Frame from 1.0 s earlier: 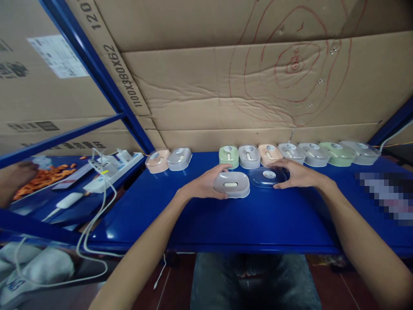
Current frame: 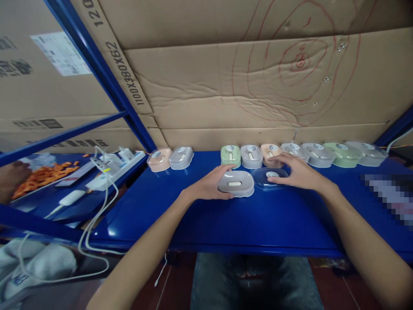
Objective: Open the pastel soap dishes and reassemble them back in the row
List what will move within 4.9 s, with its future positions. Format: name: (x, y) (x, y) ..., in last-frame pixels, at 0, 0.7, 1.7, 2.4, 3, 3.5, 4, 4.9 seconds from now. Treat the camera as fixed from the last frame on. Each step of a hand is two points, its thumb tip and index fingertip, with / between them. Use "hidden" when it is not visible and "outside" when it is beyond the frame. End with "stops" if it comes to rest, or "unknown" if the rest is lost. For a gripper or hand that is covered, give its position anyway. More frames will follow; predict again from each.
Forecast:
right hand: (268, 180)/(266, 163) (245, 197)/(238, 174) (244, 197)/(239, 172) (245, 198)/(241, 171) (243, 198)/(241, 171) (242, 197)/(237, 176) stops

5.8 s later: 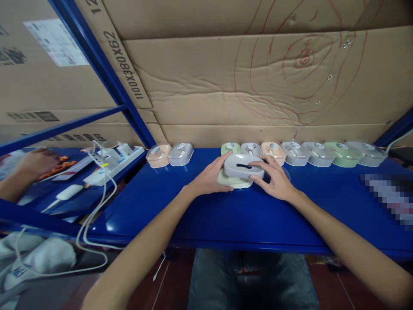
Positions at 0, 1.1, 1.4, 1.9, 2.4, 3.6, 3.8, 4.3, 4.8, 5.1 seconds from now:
grey slotted soap dish tray: (244, 167) (250, 159) (250, 159) (240, 181) (236, 201) (236, 202) (235, 202) (235, 201) (236, 201) (241, 187)
cream soap dish base: (235, 180) (236, 177) (236, 176) (235, 175) (234, 175) (234, 174) (234, 175) (234, 174) (234, 175) (233, 171)
left hand: (235, 191)/(233, 152) (236, 188)/(238, 166) (236, 187)/(236, 162) (217, 155)/(216, 164) (220, 160)/(211, 170) (226, 182)/(230, 165) (228, 182)/(229, 166) (229, 182)/(229, 169) (227, 185)/(230, 168) (224, 186)/(230, 171)
right hand: (251, 177)/(248, 166) (261, 166)/(258, 161) (261, 166)/(259, 161) (250, 188)/(248, 178) (245, 217)/(243, 195) (245, 224)/(239, 189) (245, 225)/(237, 189) (244, 223)/(235, 188) (244, 220)/(236, 188) (248, 199)/(246, 175)

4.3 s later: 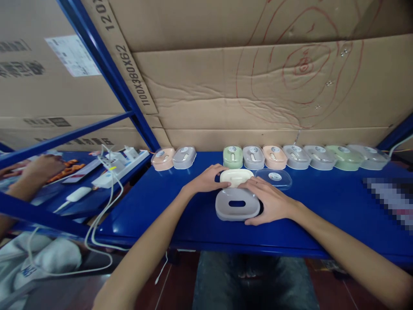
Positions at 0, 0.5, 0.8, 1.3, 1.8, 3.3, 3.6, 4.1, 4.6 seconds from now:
grey slotted soap dish tray: (237, 204) (238, 204) (243, 190) (241, 179) (239, 182) (238, 185) (236, 183) (235, 182) (244, 185)
cream soap dish base: (236, 177) (236, 178) (235, 174) (237, 191) (238, 188) (238, 188) (236, 185) (235, 185) (244, 187)
clear soap dish lid: (274, 177) (274, 177) (274, 177) (274, 177) (274, 177) (274, 177) (266, 177) (267, 178) (257, 174)
left hand: (231, 185)/(231, 172) (229, 188)/(232, 172) (226, 189)/(233, 174) (228, 198)/(232, 169) (233, 197)/(237, 168) (233, 200)/(237, 176) (232, 198)/(235, 173) (231, 197)/(234, 172) (241, 200)/(241, 170)
right hand: (247, 226)/(237, 191) (246, 223)/(238, 191) (250, 202)/(248, 179) (247, 194)/(246, 178) (245, 198)/(241, 182) (253, 188)/(252, 169) (258, 185)/(259, 170) (263, 186)/(259, 169) (253, 185)/(251, 164)

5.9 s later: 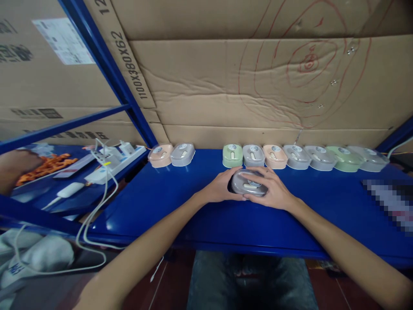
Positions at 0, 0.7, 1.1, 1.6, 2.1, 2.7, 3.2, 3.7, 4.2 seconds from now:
grey slotted soap dish tray: (248, 184) (249, 184) (248, 184) (248, 184) (248, 184) (248, 185) (229, 183) (207, 164) (213, 157)
cream soap dish base: hidden hidden hidden hidden hidden hidden (229, 186) (207, 167) (213, 160)
clear soap dish lid: (250, 182) (250, 181) (249, 182) (249, 182) (249, 182) (249, 182) (229, 180) (207, 161) (213, 154)
left hand: (247, 200)/(245, 167) (247, 201)/(245, 170) (247, 201)/(246, 170) (247, 201)/(246, 170) (247, 201)/(245, 172) (247, 201)/(248, 168) (222, 199)/(228, 173) (216, 179)/(200, 162) (212, 169)/(206, 152)
right hand: (245, 195)/(240, 175) (245, 195)/(239, 176) (245, 195)/(239, 176) (244, 194)/(239, 175) (244, 195)/(239, 177) (244, 194)/(240, 173) (257, 175)/(249, 167) (256, 175)/(247, 173) (254, 177)/(245, 176)

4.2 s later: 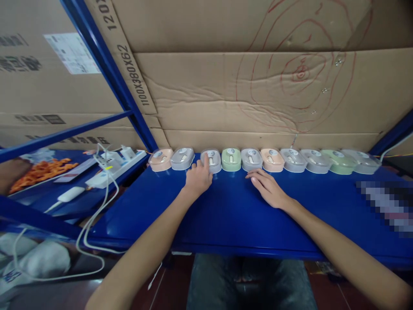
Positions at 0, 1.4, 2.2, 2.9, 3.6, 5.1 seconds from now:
grey soap dish: (182, 159) (185, 157) (186, 159) (188, 163) (190, 163) (189, 167)
clear soap dish lid: (182, 155) (185, 154) (186, 156) (188, 159) stops
left hand: (211, 173)/(206, 156) (191, 161)/(180, 153) (192, 163)/(176, 155) (195, 167)/(176, 159) (197, 167)/(178, 161) (195, 170)/(179, 163)

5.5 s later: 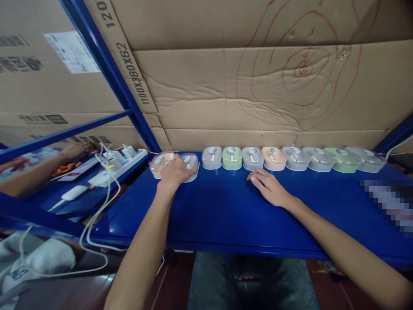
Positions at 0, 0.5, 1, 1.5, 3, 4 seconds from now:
grey soap dish: (189, 166) (186, 162) (242, 183) (243, 187) (236, 183) (241, 183)
clear soap dish lid: (188, 162) (186, 158) (242, 178) (245, 183) (270, 178) (281, 179)
left hand: (196, 169)/(178, 160) (197, 161)/(177, 157) (237, 197)/(240, 169) (239, 202)/(246, 174) (231, 199)/(236, 171) (238, 202)/(237, 166)
right hand: (251, 178)/(247, 184) (251, 178)/(246, 184) (258, 173)/(254, 159) (244, 198)/(243, 171) (261, 190)/(258, 165) (246, 189)/(241, 177)

